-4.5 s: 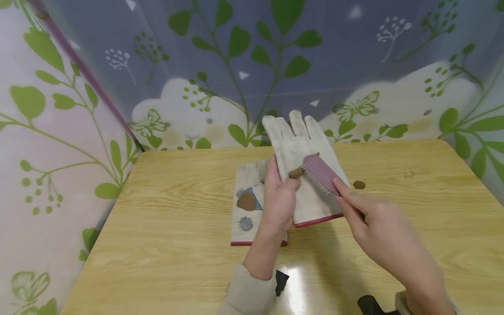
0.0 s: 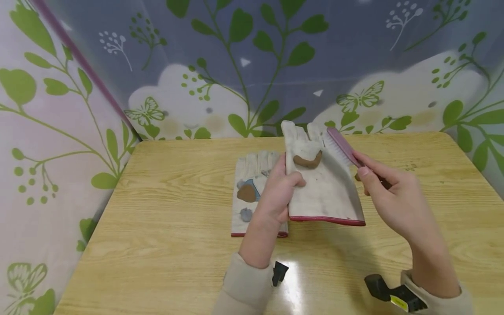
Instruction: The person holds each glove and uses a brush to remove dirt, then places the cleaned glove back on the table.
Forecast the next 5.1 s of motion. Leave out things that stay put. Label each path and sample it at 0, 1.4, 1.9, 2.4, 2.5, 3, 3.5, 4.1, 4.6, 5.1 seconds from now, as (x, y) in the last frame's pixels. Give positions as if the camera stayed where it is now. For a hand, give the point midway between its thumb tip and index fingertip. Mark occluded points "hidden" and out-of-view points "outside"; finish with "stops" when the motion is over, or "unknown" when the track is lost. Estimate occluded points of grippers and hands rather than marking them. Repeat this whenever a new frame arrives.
plain white work glove with red cuff: (323, 179) (304, 167) (306, 169) (319, 168) (320, 166) (342, 179) (347, 196) (336, 195) (322, 202) (327, 231)
purple scrubbing brush: (343, 147) (336, 145) (330, 149) (331, 146) (329, 151) (348, 155) (367, 165) (370, 156) (363, 155) (362, 151)
elongated brown clump of dirt: (308, 162) (311, 152) (313, 153) hidden hidden hidden (356, 173) (362, 178) stops
left hand: (299, 162) (281, 155) (287, 157) (301, 157) (305, 157) (324, 171) (321, 182) (297, 182) (283, 187) (238, 194)
right hand: (348, 162) (342, 156) (335, 162) (329, 162) (331, 164) (349, 165) (367, 170) (372, 162) (364, 161) (364, 158)

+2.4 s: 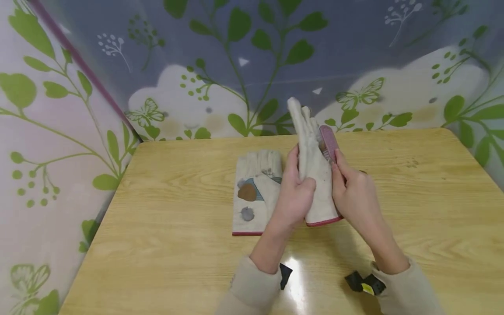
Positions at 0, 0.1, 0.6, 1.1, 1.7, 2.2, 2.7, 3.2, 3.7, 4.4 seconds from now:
plain white work glove with red cuff: (315, 168) (316, 166) (340, 178) (345, 195) (334, 194) (320, 201) (325, 230) stops
white work glove with blue patch and grey stains: (257, 193) (257, 193) (257, 193) (257, 193) (257, 193) (257, 193) (261, 195) (264, 192) (269, 168) (297, 166)
purple scrubbing brush: (330, 144) (328, 149) (348, 154) (367, 163) (370, 154) (363, 153) (361, 149) (353, 135) (334, 134) (307, 145)
round brown clump of dirt: (247, 192) (247, 192) (247, 192) (247, 192) (247, 192) (247, 192) (248, 193) (255, 183) (247, 158) (292, 162)
left hand: (300, 156) (304, 156) (323, 170) (321, 181) (297, 181) (283, 186) (238, 193) (252, 186) (254, 164) (290, 158)
right hand: (328, 161) (330, 163) (349, 164) (367, 169) (372, 160) (364, 159) (363, 156) (354, 145) (340, 150) (314, 163)

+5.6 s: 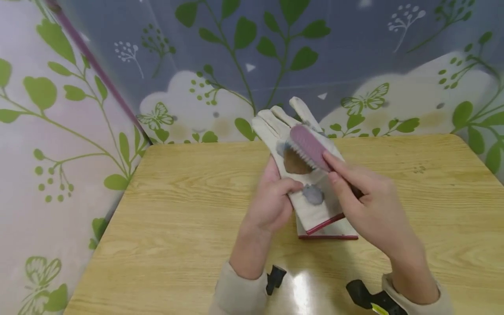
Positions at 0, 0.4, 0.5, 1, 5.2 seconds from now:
purple scrubbing brush: (313, 150) (315, 140) (304, 164) (311, 157) (293, 153)
round brown clump of dirt: (296, 162) (304, 163) (286, 163) (290, 160) (284, 162)
left hand: (296, 159) (300, 159) (294, 156) (295, 156) (286, 155)
right hand: (319, 168) (320, 164) (317, 173) (318, 170) (306, 169)

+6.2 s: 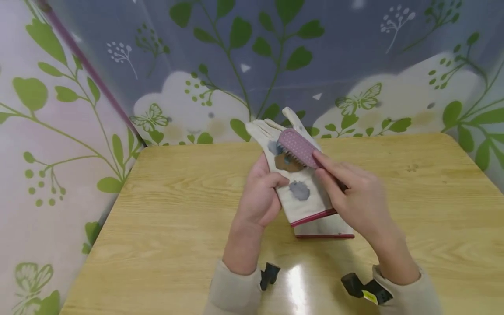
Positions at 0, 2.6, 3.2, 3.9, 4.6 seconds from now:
purple scrubbing brush: (300, 150) (295, 164) (305, 163) (296, 169) (311, 170)
right hand: (309, 166) (314, 177) (322, 179) (317, 182) (327, 183)

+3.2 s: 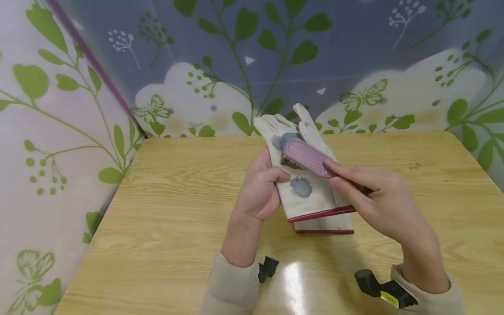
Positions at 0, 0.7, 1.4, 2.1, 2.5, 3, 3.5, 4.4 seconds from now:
white work glove with blue patch and grey stains: (306, 164) (306, 166) (308, 168) (304, 166) (306, 169) (303, 165) (297, 163) (293, 157)
purple scrubbing brush: (309, 158) (299, 165) (315, 166) (344, 148) (318, 156) (332, 135) (302, 159) (291, 165)
round brown clump of dirt: (291, 164) (289, 163) (286, 163) (296, 157) (292, 164) (292, 154) (281, 160) hidden
left hand: (288, 153) (287, 154) (285, 155) (282, 153) (287, 156) (283, 153) (278, 151) (278, 153)
right hand: (325, 175) (320, 177) (330, 179) (356, 168) (332, 172) (334, 158) (319, 172) (303, 181)

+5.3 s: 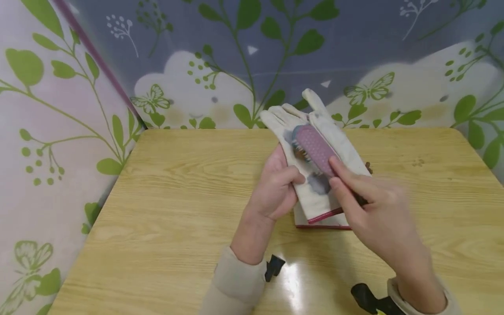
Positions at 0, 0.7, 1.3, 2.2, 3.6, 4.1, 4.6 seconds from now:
white work glove with blue patch and grey stains: (313, 157) (320, 156) (318, 161) (344, 170) (368, 186) (351, 167) (347, 154)
purple scrubbing brush: (317, 151) (320, 143) (347, 150) (380, 151) (388, 165) (408, 152) (409, 116)
round brown clump of dirt: (301, 154) (310, 154) (319, 149) (368, 169) hidden (394, 193) hidden
left hand: (299, 151) (305, 152) (299, 151) (324, 155) (352, 170) (329, 152) (326, 141)
right hand: (328, 171) (325, 172) (354, 166) (381, 167) (389, 170) (400, 159) (372, 138)

